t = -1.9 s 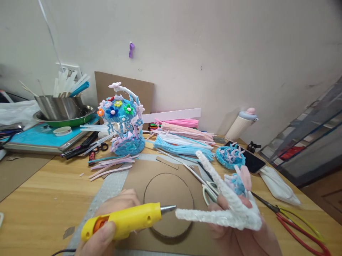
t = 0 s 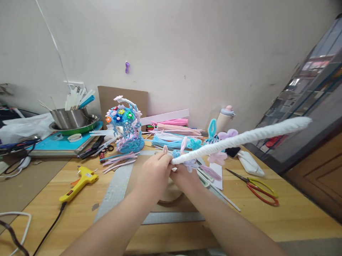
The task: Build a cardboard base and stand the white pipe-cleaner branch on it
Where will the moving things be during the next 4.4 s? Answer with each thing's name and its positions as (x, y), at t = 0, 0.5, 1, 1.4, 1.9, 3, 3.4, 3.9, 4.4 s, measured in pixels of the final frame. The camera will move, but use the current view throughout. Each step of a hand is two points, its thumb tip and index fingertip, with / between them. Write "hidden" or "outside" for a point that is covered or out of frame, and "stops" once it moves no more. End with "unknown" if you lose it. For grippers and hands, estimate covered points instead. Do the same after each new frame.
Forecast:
white pipe-cleaner branch with flowers: (219, 146) (161, 132) (162, 142) (166, 139) (182, 129) (180, 136) (177, 136) stops
left hand: (170, 164)/(173, 166) (161, 155)/(161, 160) (163, 159)/(164, 162) (169, 158)/(170, 160) (154, 171)/(150, 165) (163, 200)/(153, 166) (160, 201)/(151, 171) stops
right hand: (167, 167)/(163, 163) (178, 156)/(175, 158) (168, 159)/(167, 163) (166, 166)/(164, 167) (175, 149)/(173, 150) (173, 157)/(172, 160) stops

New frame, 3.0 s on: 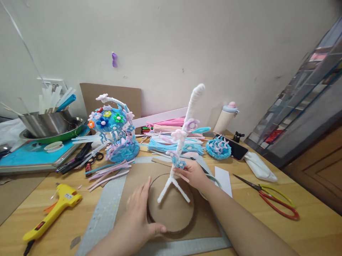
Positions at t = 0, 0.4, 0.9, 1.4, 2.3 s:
left hand: (164, 226)/(149, 180) (160, 226)/(148, 185) stops

